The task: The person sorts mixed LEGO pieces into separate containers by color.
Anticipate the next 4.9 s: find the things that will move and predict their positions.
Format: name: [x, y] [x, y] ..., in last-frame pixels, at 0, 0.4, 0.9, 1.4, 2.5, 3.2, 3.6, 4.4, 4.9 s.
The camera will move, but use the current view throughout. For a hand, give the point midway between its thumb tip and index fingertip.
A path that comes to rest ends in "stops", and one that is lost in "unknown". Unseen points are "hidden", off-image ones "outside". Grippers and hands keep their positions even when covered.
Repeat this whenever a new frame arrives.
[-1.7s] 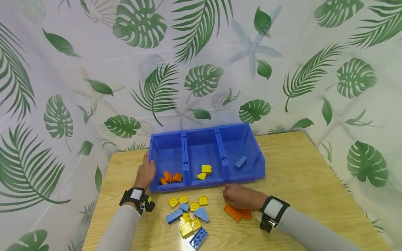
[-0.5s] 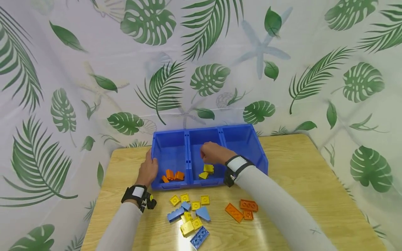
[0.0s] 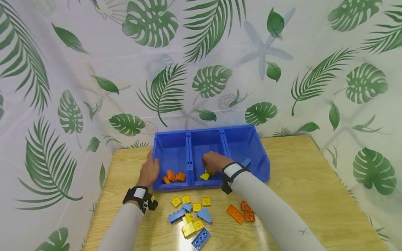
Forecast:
long blue brick: [177, 215] [177, 215] [177, 215] [177, 215] [177, 215] [179, 218] [180, 218] [219, 189] [249, 162]
left hand: [164, 151] [164, 151] [165, 154] [164, 152] [176, 165] [191, 210] [192, 212] [229, 185] [251, 164]
right hand: [210, 164] [211, 167] [214, 166] [234, 150] [265, 156] stops

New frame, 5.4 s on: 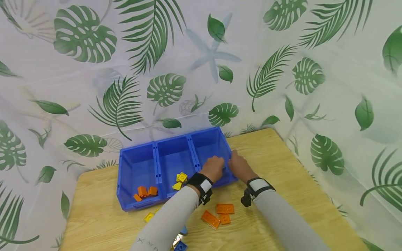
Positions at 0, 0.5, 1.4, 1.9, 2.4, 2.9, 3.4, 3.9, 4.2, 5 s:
small blue brick: [162, 220] [162, 220] [162, 220] [162, 220] [164, 220] [165, 220] [183, 191] [202, 161] hidden hidden
left hand: [226, 165] [231, 163] [224, 161] [201, 171] [179, 205] [175, 212] [179, 204] [210, 160] [221, 153] [227, 158]

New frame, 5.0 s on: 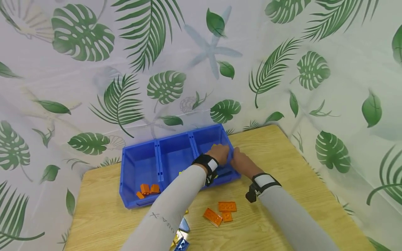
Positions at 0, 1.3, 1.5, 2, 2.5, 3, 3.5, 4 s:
left hand: [229, 156] [228, 163] [227, 162] [224, 161] [204, 158] [173, 175] [165, 203] [166, 207]

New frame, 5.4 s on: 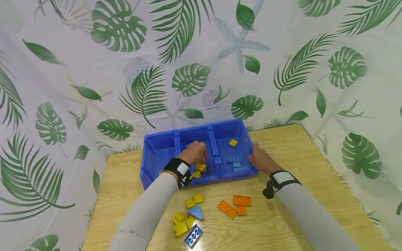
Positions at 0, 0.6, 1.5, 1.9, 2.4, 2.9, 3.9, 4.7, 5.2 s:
chunky yellow brick: [178, 218] [178, 218] [178, 218] [178, 218] [180, 221] [179, 219] [194, 162] hidden hidden
left hand: [210, 156] [211, 163] [203, 174] [189, 204] [189, 216] [189, 214] [203, 160] [201, 157] [204, 161]

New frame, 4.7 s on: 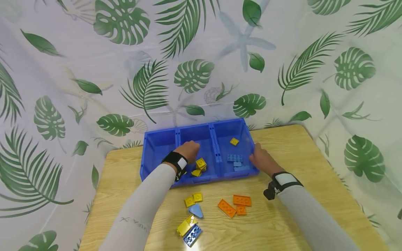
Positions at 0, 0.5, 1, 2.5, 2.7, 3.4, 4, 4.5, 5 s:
blue triangular brick: [196, 211] [196, 211] [196, 211] [199, 214] [201, 214] [216, 184] [236, 148] [238, 143] hidden
left hand: [201, 154] [204, 158] [204, 161] [209, 208] [209, 209] [224, 181] [244, 150] [243, 146] [244, 149]

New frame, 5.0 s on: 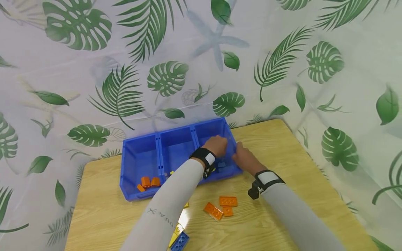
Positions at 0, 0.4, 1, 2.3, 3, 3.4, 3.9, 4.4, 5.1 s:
long flat orange brick: [214, 211] [214, 211] [214, 211] [210, 209] [208, 222] [175, 182] [148, 155] [148, 167] [149, 179]
left hand: [227, 149] [229, 150] [229, 150] [215, 203] [211, 213] [185, 178] [158, 155] [157, 164] [157, 175]

